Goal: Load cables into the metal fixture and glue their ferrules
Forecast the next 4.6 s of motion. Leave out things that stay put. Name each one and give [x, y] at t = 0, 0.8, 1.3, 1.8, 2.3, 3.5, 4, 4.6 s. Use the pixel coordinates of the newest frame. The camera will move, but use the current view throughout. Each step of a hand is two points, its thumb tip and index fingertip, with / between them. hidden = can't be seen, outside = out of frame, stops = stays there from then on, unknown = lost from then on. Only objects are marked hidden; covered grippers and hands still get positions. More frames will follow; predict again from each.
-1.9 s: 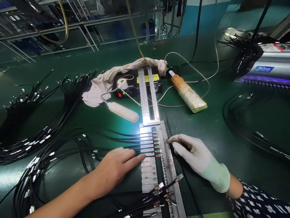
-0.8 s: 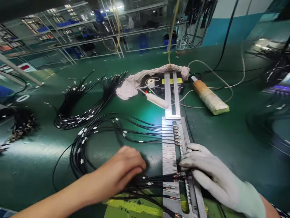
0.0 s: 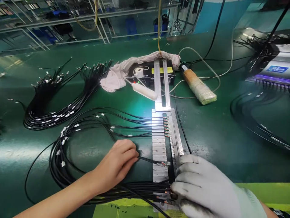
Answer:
black cable with metal connector: [150, 160] [161, 150] [155, 147] [158, 137] [157, 136] [159, 131] stops
black cable with metal connector: [149, 161] [154, 157] [152, 157] [152, 157] [152, 157] [156, 142] [153, 141] [154, 137]
left hand: [136, 159]/[139, 161] [156, 152]/[157, 149] [147, 150]/[153, 146] [151, 142]/[158, 139] [146, 144]/[157, 139] [154, 147]/[160, 142] [146, 151]/[157, 143] [144, 158]/[154, 146]
right hand: [183, 201]/[173, 193] [170, 155]/[173, 154] [176, 142]/[174, 131] [184, 128]/[178, 128] [182, 126]/[178, 128] [182, 126]/[179, 129] [173, 131]/[175, 120] [173, 121]/[169, 116]

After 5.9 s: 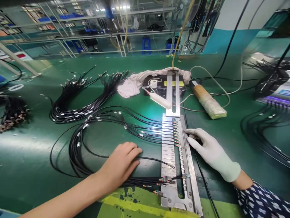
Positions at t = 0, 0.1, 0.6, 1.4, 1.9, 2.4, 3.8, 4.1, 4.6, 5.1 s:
black cable with metal connector: [154, 159] [157, 160] [165, 147] stops
black cable with metal connector: hidden hidden hidden hidden [147, 179] [156, 159] [165, 149] [165, 149] [163, 150] [163, 150]
left hand: [138, 160]/[143, 154] [147, 162]/[152, 158] [163, 148]/[168, 148] [157, 153]/[168, 148] [133, 183]/[137, 181] [137, 164]/[137, 166] [155, 153]/[167, 149] [155, 153]/[169, 149] [154, 155]/[166, 149] [152, 168]/[161, 167]
right hand: [188, 137]/[185, 133] [189, 137]/[185, 133] [190, 136]/[185, 133] [191, 135]/[187, 133] [195, 146]/[190, 141] [194, 144]/[189, 140] [195, 142]/[189, 140] [194, 142]/[190, 141] [195, 141]/[190, 141] [195, 145]/[191, 145]

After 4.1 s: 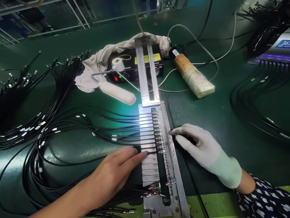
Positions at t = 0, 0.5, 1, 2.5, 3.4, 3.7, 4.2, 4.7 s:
black cable with metal connector: hidden hidden [136, 180] [144, 160] stops
black cable with metal connector: hidden hidden hidden hidden [141, 186] [145, 170] [143, 165] [144, 166]
left hand: [130, 165]/[147, 154] [130, 165]/[145, 154] [125, 188]/[136, 185] [129, 170]/[146, 158] [105, 211]/[114, 205] [132, 185]/[138, 176] [130, 173]/[138, 167] [131, 179]/[142, 168]
right hand: [177, 137]/[172, 136] [177, 136]/[172, 136] [178, 142]/[173, 141] [166, 151]/[164, 129] [169, 157]/[168, 140] [171, 153]/[169, 140] [171, 149]/[170, 135] [171, 149]/[169, 135]

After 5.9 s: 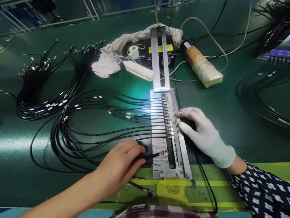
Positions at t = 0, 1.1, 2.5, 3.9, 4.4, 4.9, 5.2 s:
black cable with metal connector: [149, 157] [156, 141] [155, 143] stops
black cable with metal connector: hidden hidden hidden [146, 167] [159, 148] [160, 149] [156, 149]
left hand: [144, 157]/[148, 153] [142, 147]/[157, 141] [146, 152]/[158, 147] [138, 170]/[144, 170] [153, 153]/[159, 153] [152, 155]/[164, 151] [147, 163]/[162, 150]
right hand: [181, 123]/[177, 117] [181, 122]/[177, 117] [183, 126]/[180, 123] [182, 131]/[180, 129] [183, 129]/[180, 127] [184, 128]/[180, 125] [183, 126]/[179, 124]

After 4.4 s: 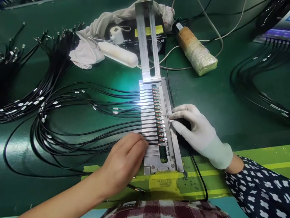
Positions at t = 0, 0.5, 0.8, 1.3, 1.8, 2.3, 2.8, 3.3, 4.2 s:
black cable with metal connector: hidden hidden hidden [120, 180] [150, 157] [152, 145] [148, 145] [145, 149] [145, 149]
left hand: [142, 149]/[148, 150] [142, 152]/[154, 146] [137, 160]/[152, 146] [115, 181]/[120, 181] [141, 168]/[152, 158] [149, 158]/[158, 150] [139, 165]/[154, 151] [135, 154]/[149, 142] [132, 134]/[148, 128]
right hand: [174, 122]/[170, 120] [175, 121]/[171, 118] [174, 119]/[170, 117] [173, 126]/[170, 123] [176, 132]/[172, 127] [176, 130]/[173, 126] stops

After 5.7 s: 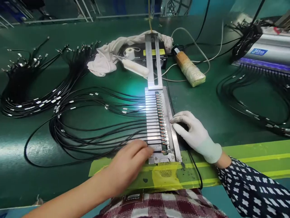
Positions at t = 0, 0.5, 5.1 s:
black cable with metal connector: [153, 152] [155, 143] hidden
left hand: [141, 156]/[150, 153] [147, 154]/[158, 148] outside

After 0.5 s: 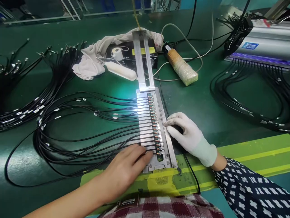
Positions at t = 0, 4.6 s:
left hand: [140, 163]/[152, 155] outside

